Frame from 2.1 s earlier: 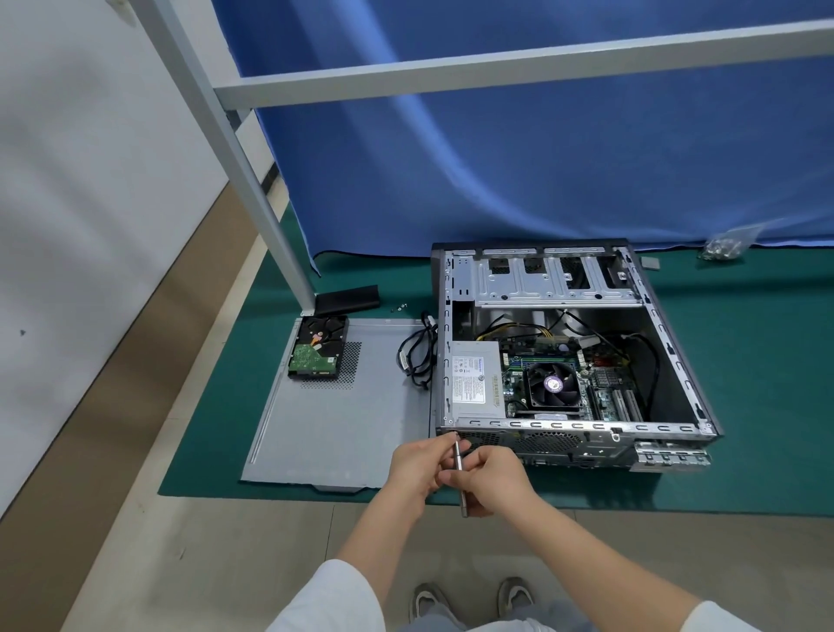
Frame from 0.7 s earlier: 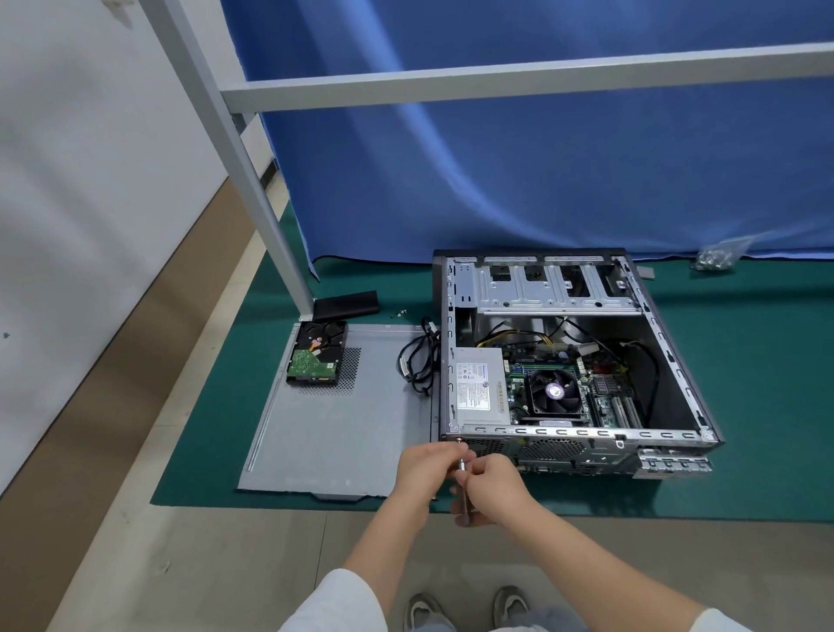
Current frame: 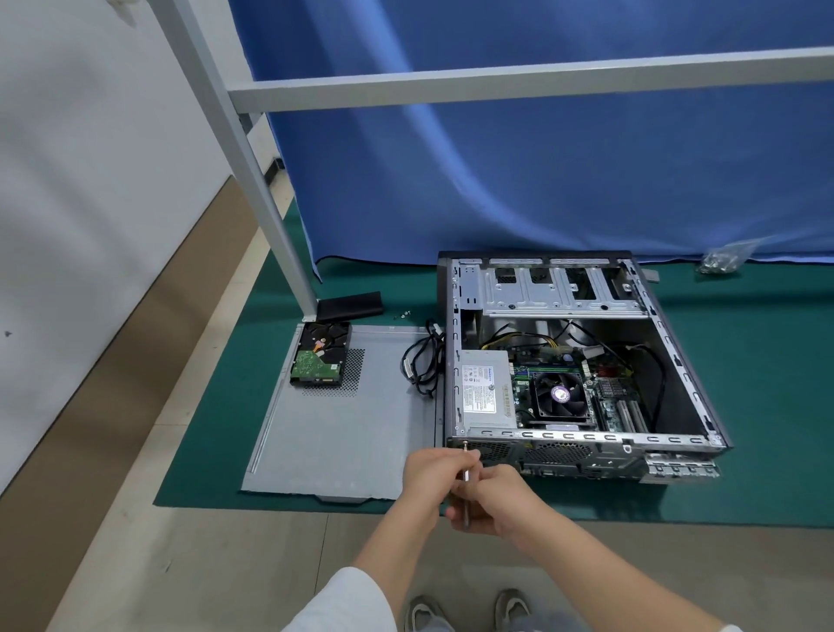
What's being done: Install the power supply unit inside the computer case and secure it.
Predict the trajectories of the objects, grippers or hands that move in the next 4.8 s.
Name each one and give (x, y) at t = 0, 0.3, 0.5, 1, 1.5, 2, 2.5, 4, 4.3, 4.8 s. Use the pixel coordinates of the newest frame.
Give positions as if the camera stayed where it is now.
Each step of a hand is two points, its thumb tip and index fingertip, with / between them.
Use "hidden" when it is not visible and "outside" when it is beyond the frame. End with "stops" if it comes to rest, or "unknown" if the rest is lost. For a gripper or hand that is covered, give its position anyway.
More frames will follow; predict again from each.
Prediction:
slim silver screwdriver: (467, 489) (468, 489) (468, 488) (472, 489) (470, 488) (473, 484) (468, 472) (492, 461) (540, 381) (539, 390)
left hand: (478, 455)/(478, 464) (473, 456)/(479, 464) (480, 453)/(479, 461) (478, 449)/(479, 461) (479, 452)/(478, 463) (464, 446)/(469, 457) (456, 420)/(452, 443) (459, 416)/(445, 403) (487, 396)/(489, 389) (493, 372)/(489, 368)
right hand: (452, 487)/(449, 492) (461, 481)/(450, 486) (455, 486)/(456, 494) (458, 481)/(453, 486) (455, 477)/(454, 485) (459, 472)/(455, 481) (465, 464)/(452, 471) (492, 446)/(483, 475) (542, 377)/(531, 400) (542, 384)/(532, 411)

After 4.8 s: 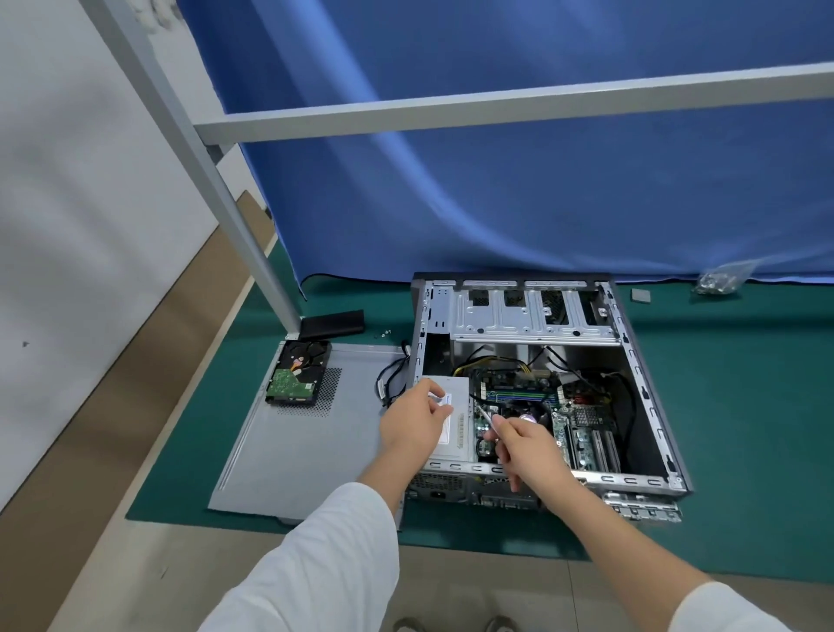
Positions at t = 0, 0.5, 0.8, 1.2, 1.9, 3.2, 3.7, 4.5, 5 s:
slim silver screwdriver: (493, 421) (496, 410) (463, 418) (434, 434) (444, 497) (464, 532) stops
small silver screw: hidden hidden (444, 405) (418, 420) hidden (465, 482) (463, 479) hidden hidden
left hand: (449, 400)/(445, 396) (456, 402)/(452, 403) (442, 398)/(447, 401) (412, 415)/(415, 417) (433, 450)/(429, 445) (465, 480)/(471, 484) (467, 482)/(472, 484) (471, 484)/(473, 491) (473, 488)/(475, 496)
right hand: (495, 415)/(485, 442) (493, 410)/(488, 429) (456, 420)/(463, 428) (427, 433)/(434, 443) (436, 495)/(442, 493) (442, 522)/(468, 520) (451, 518)/(460, 521) (455, 514)/(446, 521) (458, 509)/(443, 517)

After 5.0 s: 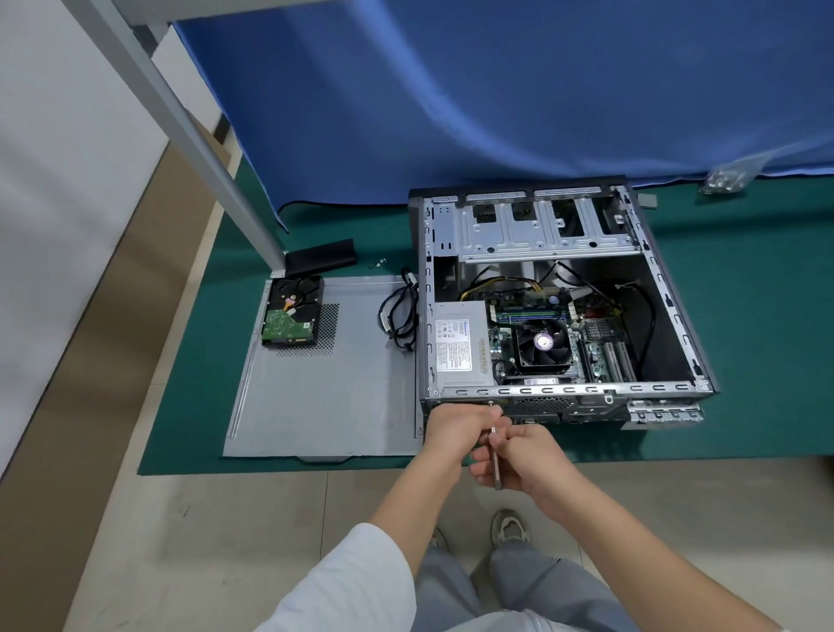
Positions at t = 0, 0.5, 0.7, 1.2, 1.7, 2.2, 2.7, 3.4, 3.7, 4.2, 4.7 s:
slim silver screwdriver: (495, 453) (497, 451) (502, 450) (491, 451) (497, 450) (499, 431) (492, 443) (425, 298) (426, 226) stops
left hand: (502, 412)/(504, 419) (501, 413)/(507, 420) (507, 412)/(506, 419) (497, 413)/(505, 417) (510, 405)/(500, 423) (465, 377)/(485, 405) (459, 403)/(463, 400) (393, 301)/(403, 304) (370, 263)/(370, 261) (379, 258)/(374, 258) (387, 255)/(383, 258)
right hand: (490, 433)/(477, 443) (493, 428)/(478, 441) (488, 434)/(483, 445) (487, 434)/(473, 444) (484, 438)/(483, 444) (495, 434)/(480, 435) (486, 434)/(472, 447) (402, 288)/(400, 297) (406, 214)/(404, 233) (409, 210)/(410, 221) (410, 211)/(411, 222)

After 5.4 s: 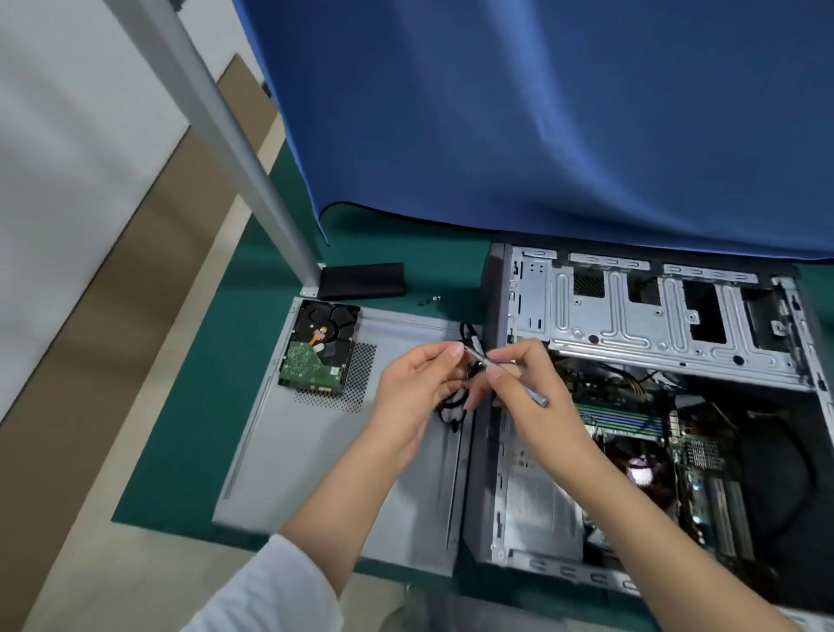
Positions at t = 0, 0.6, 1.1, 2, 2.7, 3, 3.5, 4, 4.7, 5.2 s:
slim silver screwdriver: (508, 378) (564, 568) (538, 628) (472, 603) (474, 592) (474, 593) (472, 596) (469, 598) (475, 598) (473, 582)
small silver screw: (464, 347) (494, 504) (482, 578) (474, 548) hidden hidden hidden hidden hidden (475, 539)
left hand: (459, 351)/(463, 350) (491, 504)/(496, 502) (476, 574)/(476, 568) (476, 557)/(479, 561) (478, 547)/(480, 553) (478, 549)/(477, 549) (485, 558)/(474, 550) (481, 558)/(478, 558) (481, 547)/(469, 547) (442, 557)/(459, 524)
right hand: (486, 368)/(489, 368) (536, 548)/(529, 554) (523, 625)/(509, 602) (462, 609)/(466, 620) (448, 602)/(477, 611) (449, 600)/(478, 611) (455, 600)/(464, 605) (454, 595)/(461, 600) (462, 587)/(463, 597) (470, 578)/(455, 579)

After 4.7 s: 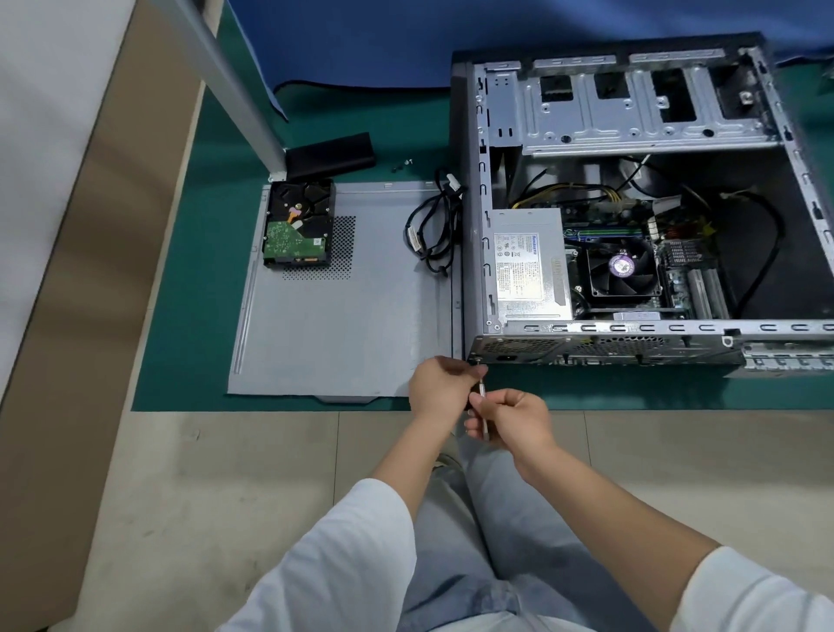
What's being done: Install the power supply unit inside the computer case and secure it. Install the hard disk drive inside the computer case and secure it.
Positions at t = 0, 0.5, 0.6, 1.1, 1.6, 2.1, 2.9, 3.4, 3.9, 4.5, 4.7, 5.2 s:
slim silver screwdriver: (483, 404) (480, 394) (481, 394) (482, 389) (481, 382) (481, 386) (481, 384) (445, 389) (439, 239) (453, 201) (451, 203) (460, 187)
black hard disk drive with green circuit board: (300, 223) (300, 223) (300, 223) (300, 223) (300, 223) (300, 223) (300, 223) (300, 223) (300, 223) (298, 211) (302, 213) (349, 200)
left hand: (483, 364)/(472, 368) (449, 382)/(461, 356) (452, 385)/(461, 356) (449, 390)/(460, 356) (446, 389)/(460, 355) (444, 392)/(461, 359) (442, 394)/(462, 355) (430, 362)/(435, 361) (391, 228)/(422, 239) (342, 238)/(280, 220) (343, 240)/(281, 213) (368, 189)/(328, 195)
right hand: (470, 397)/(472, 404) (477, 393)/(464, 394) (474, 388)/(460, 392) (480, 387)/(473, 392) (476, 378)/(476, 391) (477, 382)/(474, 386) (482, 381)/(476, 391) (435, 390)/(423, 391) (377, 219)/(377, 255) (455, 193)/(451, 183) (451, 193)/(452, 193) (440, 177)/(440, 169)

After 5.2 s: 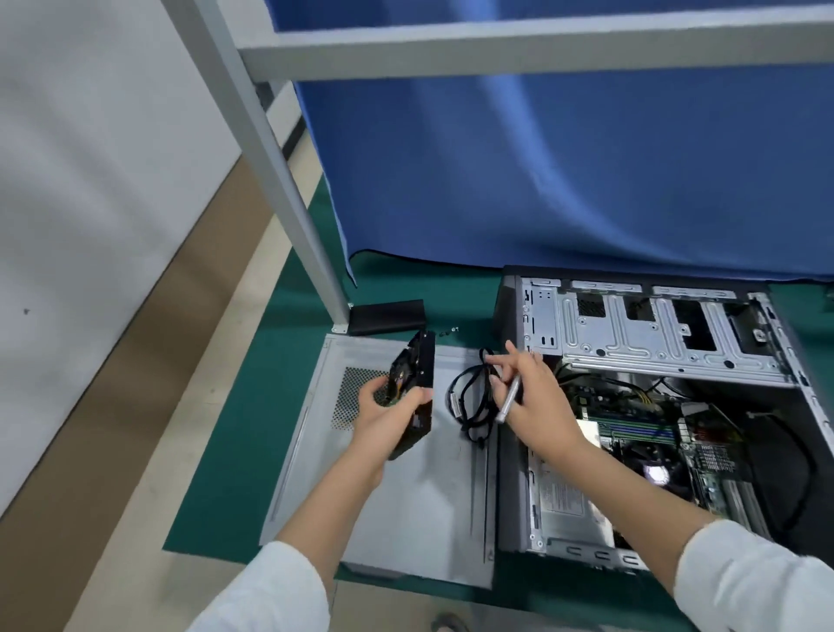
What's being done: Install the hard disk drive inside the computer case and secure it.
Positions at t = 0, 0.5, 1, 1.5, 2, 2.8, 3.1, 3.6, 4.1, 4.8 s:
slim silver screwdriver: (509, 396) (619, 446) (810, 453) (737, 472) (711, 502) (700, 527) (700, 526) (705, 520) (703, 521) (711, 498)
black hard disk drive with green circuit board: (410, 391) (551, 438) (706, 453) (659, 449) (659, 439) (734, 429) (733, 418) (744, 396) (739, 394) (752, 390)
left hand: (431, 393)/(390, 374) (590, 485)/(518, 395) (652, 412)/(640, 421) (627, 411)/(597, 417) (630, 403)/(606, 418) (705, 395)/(675, 396) (711, 389)/(653, 389) (731, 406)/(713, 397) (719, 412)/(707, 412) (715, 396)/(700, 399)
right hand: (491, 381)/(494, 381) (568, 421)/(604, 439) (749, 428)/(797, 451) (764, 479)/(738, 441) (731, 504)/(704, 453) (728, 523)/(697, 492) (721, 520)/(696, 479) (720, 513)/(693, 458) (726, 510)/(691, 461) (731, 500)/(708, 467)

